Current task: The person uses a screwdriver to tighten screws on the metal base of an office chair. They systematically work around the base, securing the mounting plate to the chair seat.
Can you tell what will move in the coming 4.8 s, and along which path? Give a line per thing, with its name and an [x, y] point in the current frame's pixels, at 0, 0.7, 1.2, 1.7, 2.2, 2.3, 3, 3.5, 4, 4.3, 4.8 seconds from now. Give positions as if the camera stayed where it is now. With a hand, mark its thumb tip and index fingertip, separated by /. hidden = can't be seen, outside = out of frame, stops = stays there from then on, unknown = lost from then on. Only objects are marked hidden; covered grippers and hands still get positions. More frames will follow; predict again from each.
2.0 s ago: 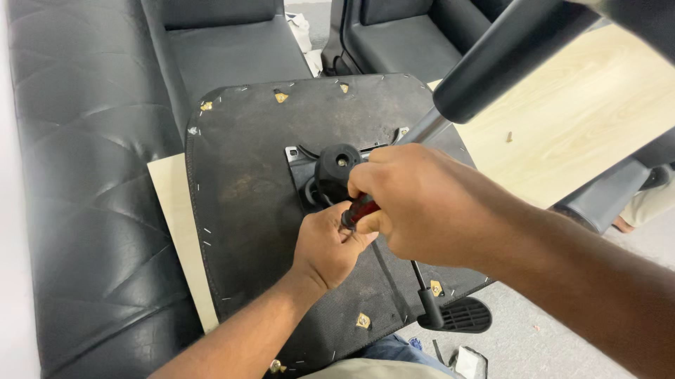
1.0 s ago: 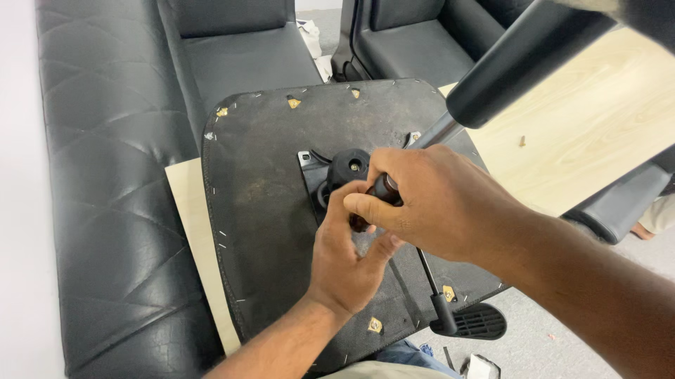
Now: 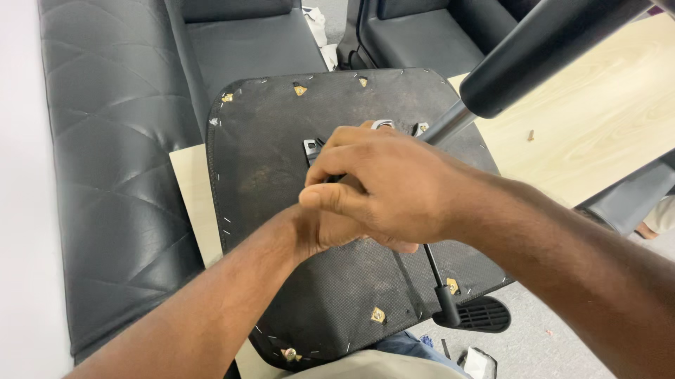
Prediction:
red and black screwdriver: [382, 216] [370, 221] [378, 227] [384, 202] [384, 207] [385, 205] [380, 204] [369, 208] [395, 220] [385, 207] [383, 197]
left hand: [419, 231]/[417, 208] [368, 231]/[360, 228] [355, 236]/[353, 228] [352, 234]/[352, 232] [351, 231]/[350, 226] [351, 230]/[349, 227] [349, 232]/[348, 229] [345, 232]/[346, 232] [346, 233]/[351, 230] stops
right hand: [309, 200]/[323, 194] [357, 213]/[379, 194] [387, 259]/[370, 229] [383, 218]/[392, 202] [406, 218]/[437, 216] [410, 216]/[434, 217] [400, 224]/[420, 210] [360, 229]/[376, 202] [512, 65]/[482, 58] [369, 206]/[342, 153] [394, 185]/[400, 186]

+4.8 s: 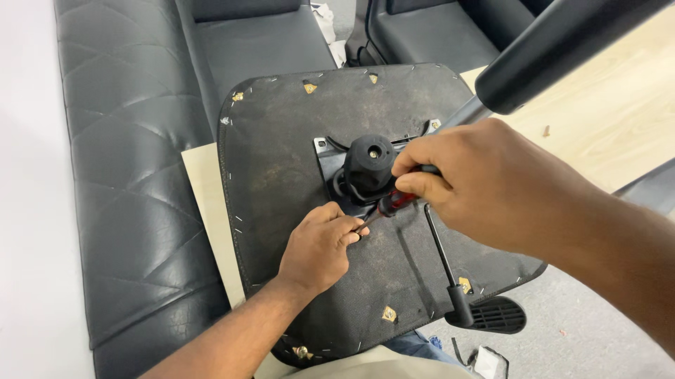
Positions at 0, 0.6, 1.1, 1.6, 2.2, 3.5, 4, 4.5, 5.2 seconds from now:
red and black screwdriver: [398, 199] [376, 214] [384, 192] [389, 207] [381, 214] [381, 210] [417, 240] [411, 248] [386, 213]
right hand: [411, 188]/[417, 188] [389, 206]/[392, 203] [391, 204]/[403, 187] [398, 197]/[434, 203] [390, 209]/[418, 215] [392, 224]/[413, 219] [429, 262]/[439, 250] [427, 268]/[437, 262] [394, 208]/[425, 206]

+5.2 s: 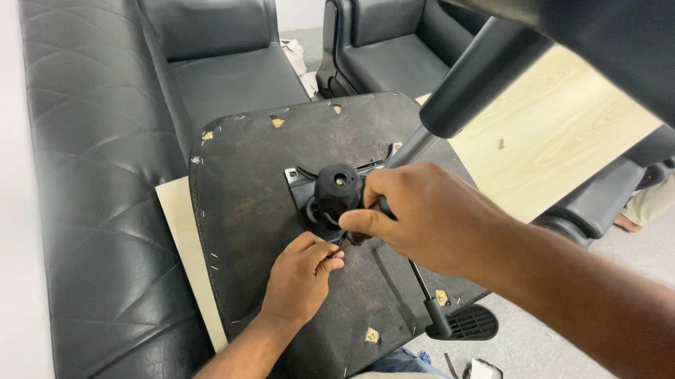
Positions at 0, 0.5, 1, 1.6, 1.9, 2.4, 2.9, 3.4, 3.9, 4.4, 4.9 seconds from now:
red and black screwdriver: [361, 234] [361, 210] [357, 229] [358, 228] [341, 230] [340, 224] [338, 227] [336, 230] [345, 232] [350, 225] [350, 219]
left hand: [340, 261]/[336, 256] [338, 263]/[333, 241] [340, 265]/[337, 254] [339, 264]/[341, 251] [343, 264]/[334, 248] [338, 257]/[332, 249] [337, 258]/[328, 249] [345, 259]/[337, 250] [340, 257]/[334, 248] [342, 258]/[339, 251] [341, 256]/[339, 248]
right hand: [364, 229]/[394, 225] [337, 224]/[352, 204] [336, 240]/[330, 225] [362, 223]/[374, 211] [334, 217]/[353, 210] [335, 211]/[354, 215] [333, 248]/[329, 215] [336, 248]/[320, 218] [339, 251]/[328, 226] [328, 237]/[330, 217] [344, 225]/[345, 211]

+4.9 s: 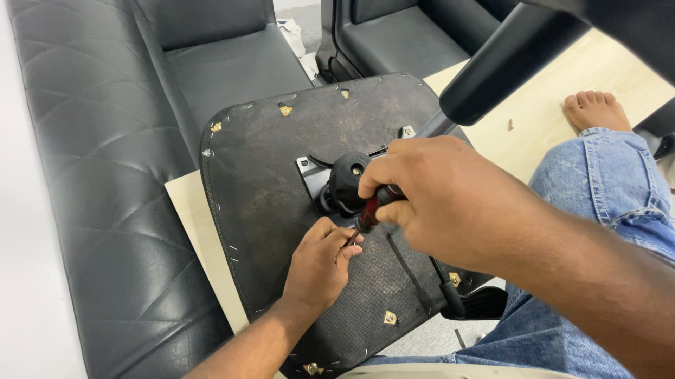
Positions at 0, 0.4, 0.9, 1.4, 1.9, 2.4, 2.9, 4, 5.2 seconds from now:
red and black screwdriver: [371, 212] [375, 216] [384, 208] [394, 210] [371, 225] [382, 218] [396, 223] [399, 230] [392, 210]
right hand: [374, 220]/[372, 205] [369, 233]/[353, 208] [361, 221]/[347, 184] [373, 224]/[373, 196] [371, 236]/[383, 230] [383, 232]/[394, 221] [407, 237]/[396, 222] [383, 276]/[346, 228] [404, 224]/[398, 205]

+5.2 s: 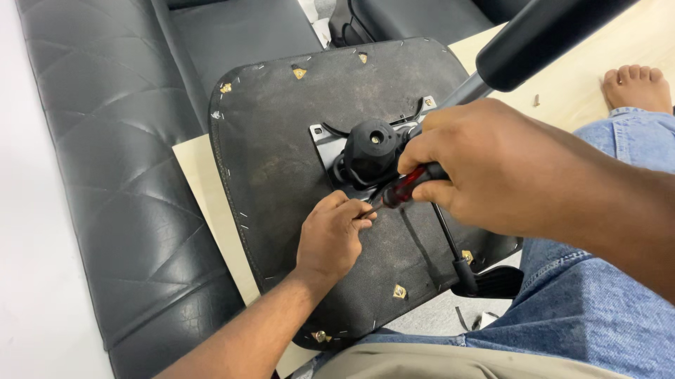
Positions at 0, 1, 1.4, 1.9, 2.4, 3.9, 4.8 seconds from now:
red and black screwdriver: [405, 186] [419, 204] [405, 209] [403, 213] [401, 198] [404, 195] [381, 186]
right hand: [419, 200]/[413, 180] [417, 206]/[420, 201] [412, 220]/[399, 209] [430, 232]/[406, 216] [393, 218]/[377, 195] [409, 211]/[389, 181] [371, 170]/[384, 158]

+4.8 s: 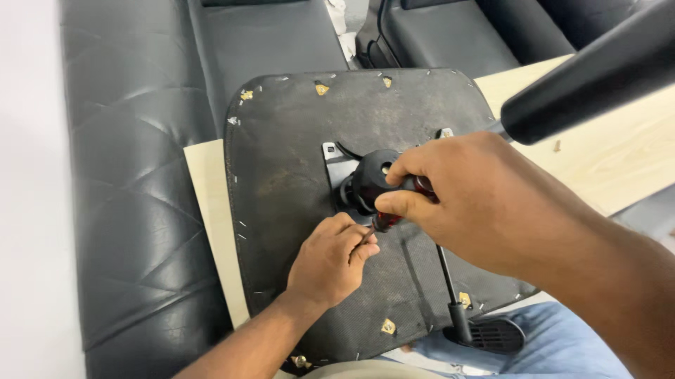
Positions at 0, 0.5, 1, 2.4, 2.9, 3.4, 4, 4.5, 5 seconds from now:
red and black screwdriver: [391, 216] [406, 220] [415, 217] [403, 211] [388, 222] [389, 221] [391, 219] [409, 224] [398, 218]
left hand: [377, 247]/[370, 242] [376, 245]/[370, 238] [377, 242]/[374, 237] [369, 240]/[364, 232] [367, 241]/[363, 238] [371, 242]/[360, 234] [403, 241]/[384, 193] [455, 220]/[446, 201] [433, 234]/[415, 212]
right hand: [384, 204]/[398, 191] [412, 231]/[406, 213] [418, 230]/[409, 209] [429, 199]/[459, 205] [407, 218]/[428, 213] [412, 212]/[442, 213] [395, 204]/[445, 224] [420, 206]/[402, 199] [447, 252]/[420, 217]

